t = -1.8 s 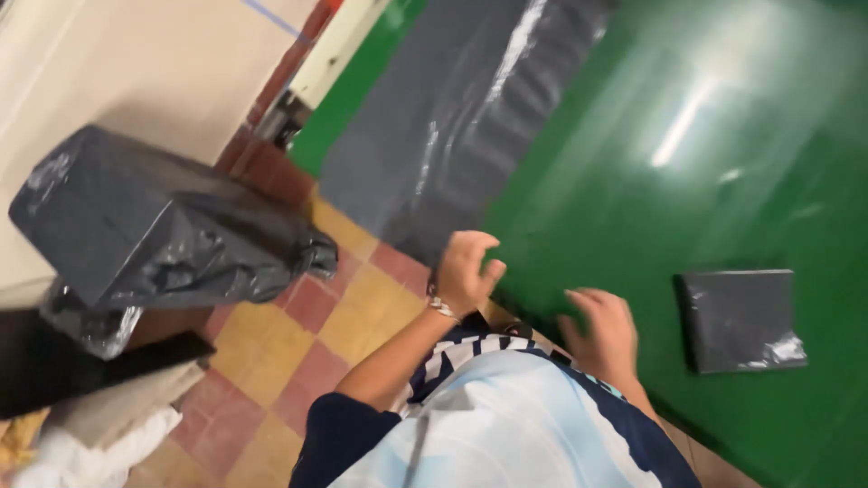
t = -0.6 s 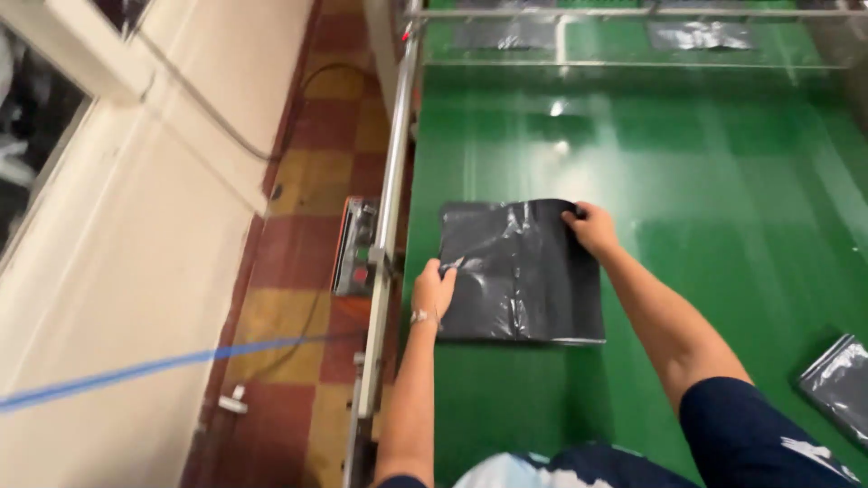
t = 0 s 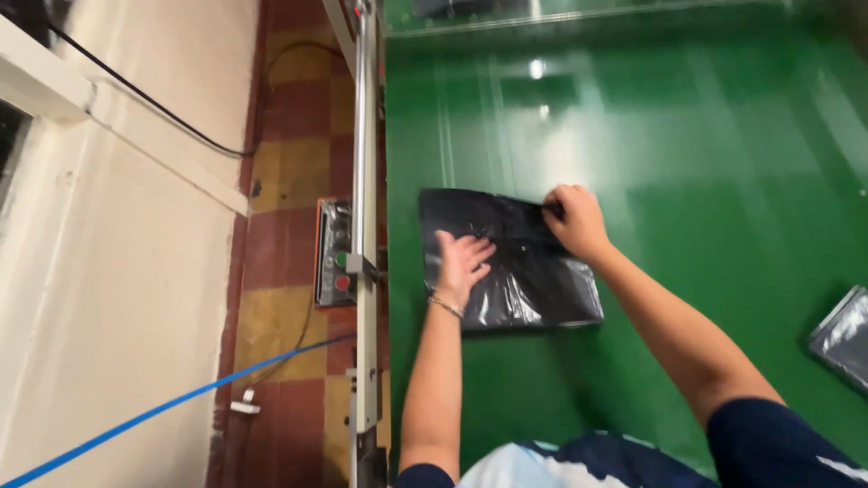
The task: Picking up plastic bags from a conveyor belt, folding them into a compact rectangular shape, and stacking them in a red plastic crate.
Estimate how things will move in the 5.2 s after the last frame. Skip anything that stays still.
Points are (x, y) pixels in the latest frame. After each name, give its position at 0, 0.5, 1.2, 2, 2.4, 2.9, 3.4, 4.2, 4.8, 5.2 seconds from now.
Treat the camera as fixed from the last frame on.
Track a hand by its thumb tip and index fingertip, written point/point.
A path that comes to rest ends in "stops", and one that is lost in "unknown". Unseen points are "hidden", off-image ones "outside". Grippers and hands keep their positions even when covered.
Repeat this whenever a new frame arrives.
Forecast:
black plastic bag: (513, 263) (515, 304) (519, 299) (556, 342) (661, 371) outside outside outside outside outside
folded black plastic bag: (845, 339) (845, 339) (845, 339) (845, 339) (845, 339) (831, 341) (817, 344) outside outside outside
left hand: (439, 230)/(474, 237) (450, 288)/(433, 266) (461, 334)/(449, 335) (516, 321)/(495, 319) (596, 348)/(596, 337) outside/(842, 314) (846, 311)/(822, 303) outside outside outside
right hand: (547, 215)/(549, 204) (546, 329)/(549, 314) (526, 303)/(517, 285) (558, 356)/(550, 348) (641, 366)/(648, 347) outside outside outside outside outside

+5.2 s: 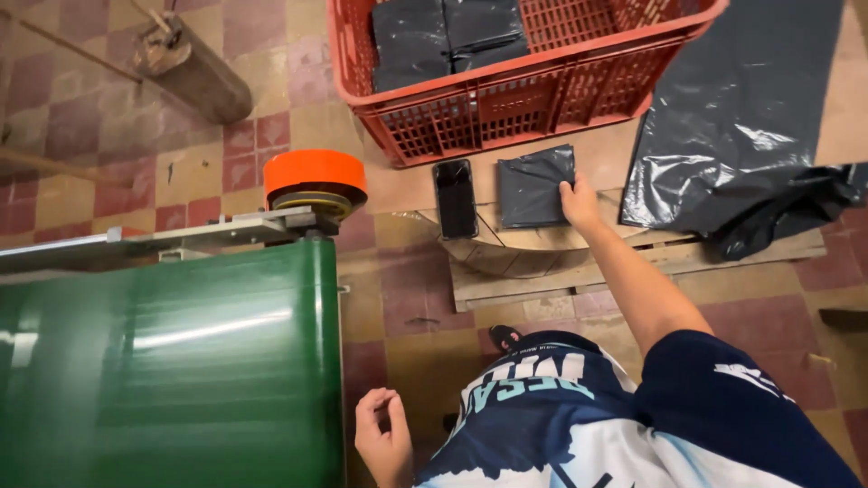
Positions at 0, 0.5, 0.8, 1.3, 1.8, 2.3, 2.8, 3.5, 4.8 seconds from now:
left hand: (392, 401)/(389, 392) (413, 400)/(410, 395) (425, 455)/(405, 450) outside outside outside outside outside outside
right hand: (564, 181)/(566, 180) (505, 217)/(511, 190) (446, 391)/(419, 391) outside outside outside outside outside (239, 419)/(225, 387)

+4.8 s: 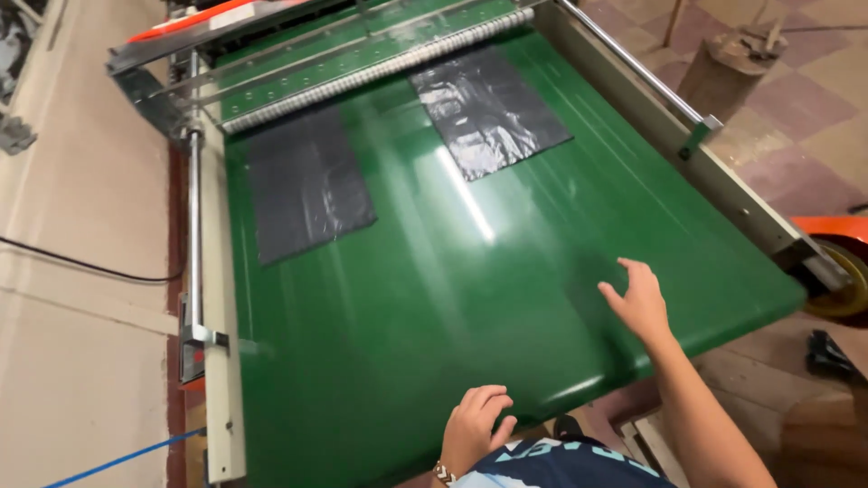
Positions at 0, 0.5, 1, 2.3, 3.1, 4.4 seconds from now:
black plastic bag: (488, 111) (549, 197) (592, 247) (566, 269) (582, 272) (594, 281)
left hand: (509, 418)/(507, 406) (591, 399)/(591, 381) (606, 410)/(598, 378) (484, 241)/(472, 237) (474, 291)/(504, 281) (567, 355)/(564, 353)
right hand: (603, 285)/(621, 261) (644, 252)/(681, 244) (692, 316)/(716, 309) (580, 210)/(581, 183) (653, 268)/(648, 263) (583, 352)/(569, 315)

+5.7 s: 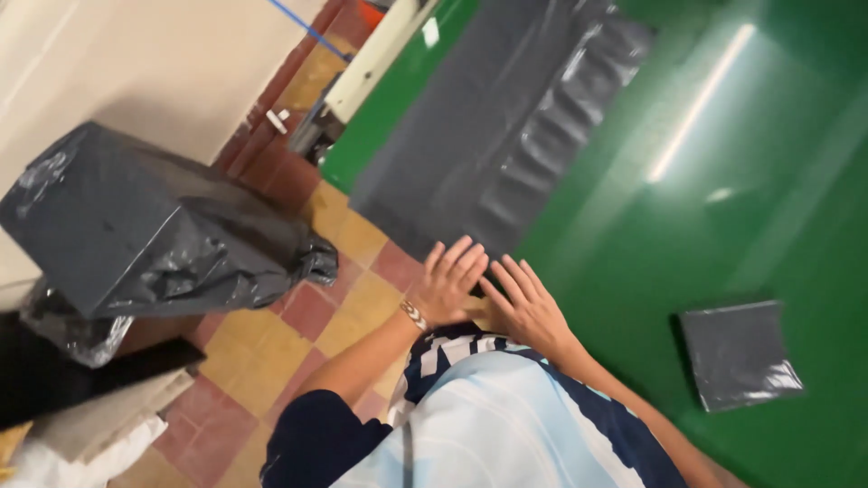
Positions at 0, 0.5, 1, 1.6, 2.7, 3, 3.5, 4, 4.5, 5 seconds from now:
black plastic bag: (499, 129) (506, 131) (538, 101) (544, 111) (524, 116) (515, 116) (523, 114) (515, 164) (517, 157) (562, 181)
left hand: (491, 317)/(488, 256) (375, 215)/(393, 203) (488, 1)/outside outside (498, 62)/(500, 26) (522, 106)/(523, 52) (454, 100)/(444, 101) (485, 101)/(487, 136) (509, 129)/(493, 119) (556, 177)/(555, 168)
right hand: (499, 302)/(477, 280) (461, 278)/(463, 257) (623, 76)/(627, 84) (638, 53)/(656, 41) (524, 120)/(539, 96) (510, 108)/(551, 72) (482, 144)/(493, 95) (525, 194)/(517, 191) (530, 186)/(531, 180) (567, 227)/(595, 219)

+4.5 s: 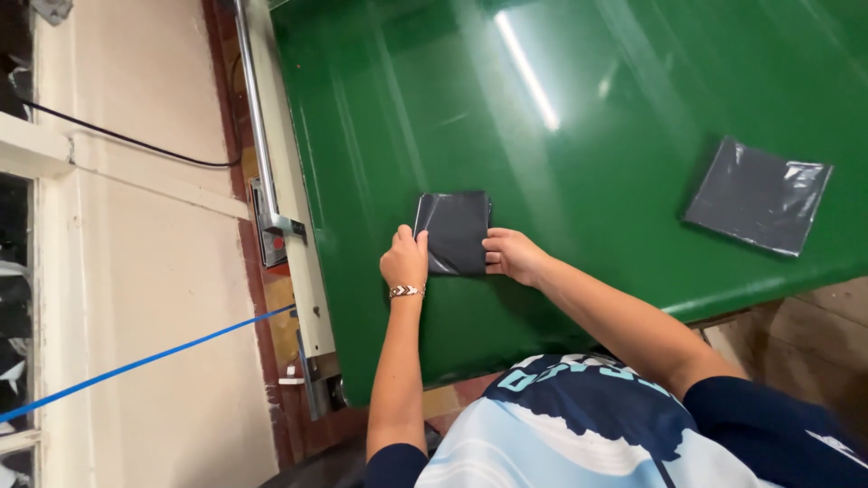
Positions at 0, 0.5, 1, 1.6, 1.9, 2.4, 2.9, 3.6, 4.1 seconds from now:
black plastic bag: (759, 197) (759, 197) (756, 199) (752, 202) (771, 206) outside outside hidden hidden
black plastic bag: (453, 233) (516, 215) (765, 187) (756, 194) (776, 199) outside outside outside outside
left hand: (426, 232)/(410, 238) (485, 234)/(478, 231) (723, 172)/(699, 176) (716, 179)/(697, 161) (742, 177)/(735, 163) outside outside outside outside
right hand: (480, 244)/(477, 240) (532, 246)/(542, 218) (805, 194)/(851, 156) (793, 199)/(837, 163) (794, 215)/outside outside outside outside outside

